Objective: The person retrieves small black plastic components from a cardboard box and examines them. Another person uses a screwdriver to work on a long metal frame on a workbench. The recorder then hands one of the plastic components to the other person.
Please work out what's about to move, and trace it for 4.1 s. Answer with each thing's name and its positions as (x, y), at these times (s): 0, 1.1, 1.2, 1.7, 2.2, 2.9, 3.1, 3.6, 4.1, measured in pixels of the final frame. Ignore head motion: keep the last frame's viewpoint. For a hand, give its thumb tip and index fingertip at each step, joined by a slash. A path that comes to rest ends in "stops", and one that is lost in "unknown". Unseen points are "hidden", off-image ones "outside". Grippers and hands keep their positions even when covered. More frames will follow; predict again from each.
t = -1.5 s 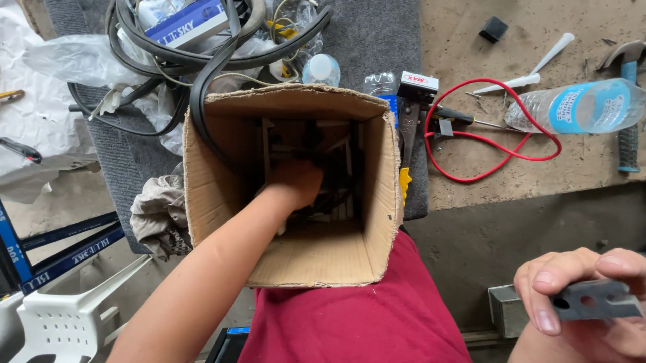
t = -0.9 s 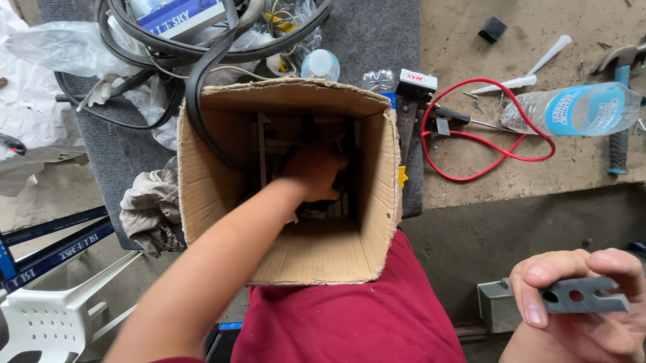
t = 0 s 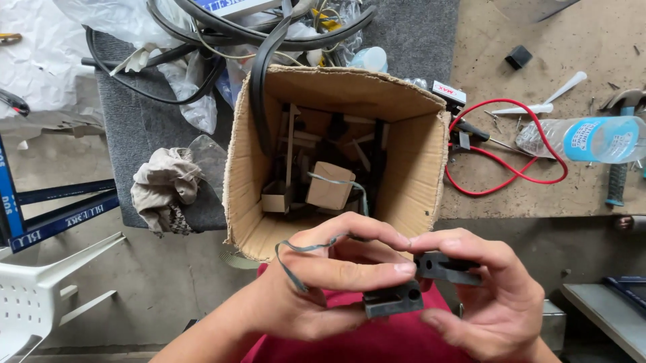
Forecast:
black slotted plastic piece: (446, 268) (608, 267) (606, 261) (600, 245) (594, 244) (584, 247) (588, 250) (569, 246) (574, 250)
black slotted plastic piece: (393, 300) (573, 277) (571, 272) (564, 257) (557, 253) (546, 258) (548, 260) (532, 257) (537, 260)
small beige block: (330, 186) (330, 186) (330, 186) (330, 186) (356, 200) (379, 209) stops
left hand: (388, 309)/(404, 275) (376, 177)/(372, 146) (376, 176)/(369, 166) (366, 140)/(361, 138) (363, 186)/(349, 179) (328, 215)/(316, 201) (342, 176)/(326, 178) (320, 185)/(319, 176) (354, 184)/(374, 173)
right hand: (430, 321)/(449, 247) (600, 294)/(617, 248) (597, 289)/(615, 243) (591, 272)/(607, 227) (584, 269)/(599, 225) (571, 274)/(587, 231) (575, 276)/(593, 232) (557, 271)/(574, 228) (558, 273)/(575, 231)

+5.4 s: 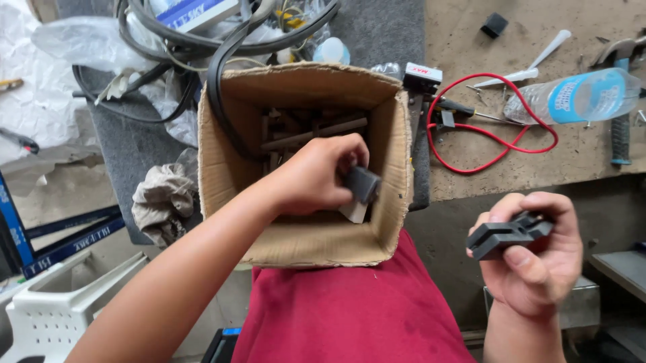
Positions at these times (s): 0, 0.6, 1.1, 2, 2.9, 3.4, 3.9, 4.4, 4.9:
black slotted plastic piece: (532, 225) (452, 254) (404, 286) (410, 276) (403, 279) (403, 289) (412, 305) hidden hidden
black slotted plastic piece: (497, 240) (411, 275) (384, 313) (391, 301) (366, 337) (360, 336) (365, 344) hidden hidden
black slotted plastic piece: (361, 184) (310, 284) (296, 302) (316, 288) (300, 295) (302, 311) (304, 326) (298, 326) (299, 317)
black hollow plastic housing: hidden (352, 296) (345, 312) (362, 287) (365, 295) (355, 299) (359, 312) (358, 316) (359, 320)
left hand: (349, 195)/(360, 170) (319, 303)/(322, 255) (312, 311)/(305, 272) (345, 313)/(310, 253) (327, 334)/(303, 268) (334, 326)/(293, 277) (334, 348)/(295, 287) (320, 347)/(299, 301) (336, 343)/(333, 293)
right hand: (514, 252)/(529, 206) (431, 284)/(434, 255) (376, 356)/(377, 284) (374, 322)/(388, 253) (390, 336)/(378, 273) (379, 332)/(375, 279) (380, 338)/(382, 290) (381, 337)/(389, 303) (383, 342)/(392, 309)

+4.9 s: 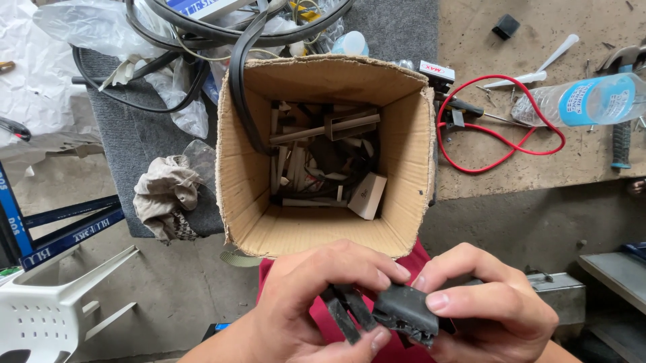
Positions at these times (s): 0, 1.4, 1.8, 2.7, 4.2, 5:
black slotted plastic piece: hidden (452, 278) (461, 280) (475, 283) hidden hidden
black slotted plastic piece: hidden (415, 332) (422, 328) (431, 333) hidden hidden
black slotted plastic piece: (348, 311) (343, 263) (342, 270) (361, 253) (426, 323) outside
black hollow plastic housing: (406, 314) (399, 295) (405, 288) (416, 288) (498, 340) outside
left hand: (390, 337)/(384, 286) (386, 271)/(393, 278) (397, 291)/(385, 270) (406, 258)/(412, 266) (488, 353)/(482, 310) outside
right hand: (425, 337)/(437, 303) (433, 317)/(422, 252) (443, 325)/(429, 256) (454, 316)/(443, 256) (508, 348)/(534, 333) outside/(574, 361)

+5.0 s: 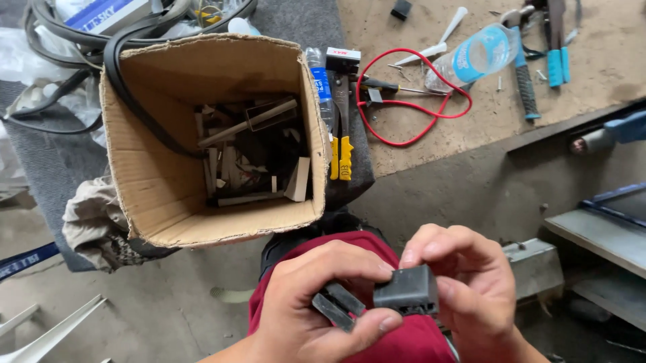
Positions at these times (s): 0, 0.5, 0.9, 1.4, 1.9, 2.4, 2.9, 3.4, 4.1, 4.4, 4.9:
black slotted plastic piece: (338, 306) outside outside outside (200, 352) (200, 320) (200, 289) (227, 193) hidden hidden hidden
black hollow plastic housing: (406, 290) outside outside (283, 362) outside (285, 326) (340, 335) (452, 345) outside outside outside
left hand: (397, 318)/(386, 277) outside/(320, 350) outside outside/(250, 358) outside outside/(252, 355) (259, 281)/(230, 240) (253, 194)/(240, 160) (565, 298)/(576, 326) outside outside
right hand: (442, 288)/(429, 259) outside/(377, 336) outside/(357, 345) outside/(332, 335) outside/(317, 342) (310, 341)/(322, 297) outside/(374, 323) outside/(486, 337) outside outside outside

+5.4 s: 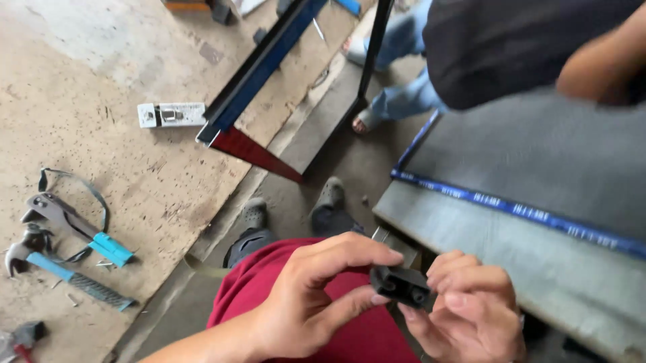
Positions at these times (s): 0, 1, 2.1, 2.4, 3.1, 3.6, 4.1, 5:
black hollow plastic housing: (402, 286) (340, 100) (436, 84) (434, 83) (436, 85) (419, 72) (406, 76) (404, 65)
left hand: (386, 296)/(396, 259) (334, 115)/(332, 91) (427, 67)/(404, 88) (429, 78)/(435, 34) (433, 91)/(418, 38) (422, 90)/(403, 52) (409, 114)/(402, 47) (396, 86)/(393, 27)
right hand: (408, 306)/(454, 304) (387, 147)/(410, 111) (459, 101)/(464, 64) (470, 111)/(487, 65) (457, 118)/(477, 89) (456, 86)/(462, 99) (465, 133)/(484, 105) (427, 83)/(434, 21)

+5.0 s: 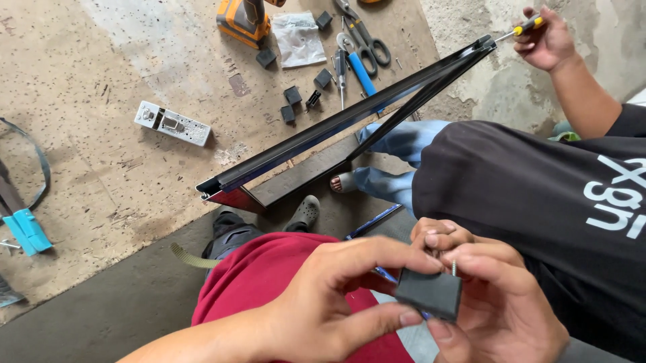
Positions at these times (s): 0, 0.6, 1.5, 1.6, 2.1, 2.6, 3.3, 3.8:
black hollow plastic housing: (428, 293) (424, 281) (471, 298) (471, 291) (471, 258) (442, 274) (433, 295) (436, 307)
left hand: (418, 317)/(432, 266) (406, 289)/(441, 230) (395, 240)/(421, 232) (386, 225)/(418, 226) (401, 281)/(409, 245) (415, 310)/(422, 292) (400, 308)/(405, 285) (397, 298)/(395, 298)
right hand: (440, 317)/(460, 262) (415, 307)/(456, 308) (419, 305)/(485, 266) (407, 288)/(450, 253) (487, 301)/(477, 233) (475, 313)/(448, 251) (444, 330)/(437, 273) (435, 333)/(442, 280)

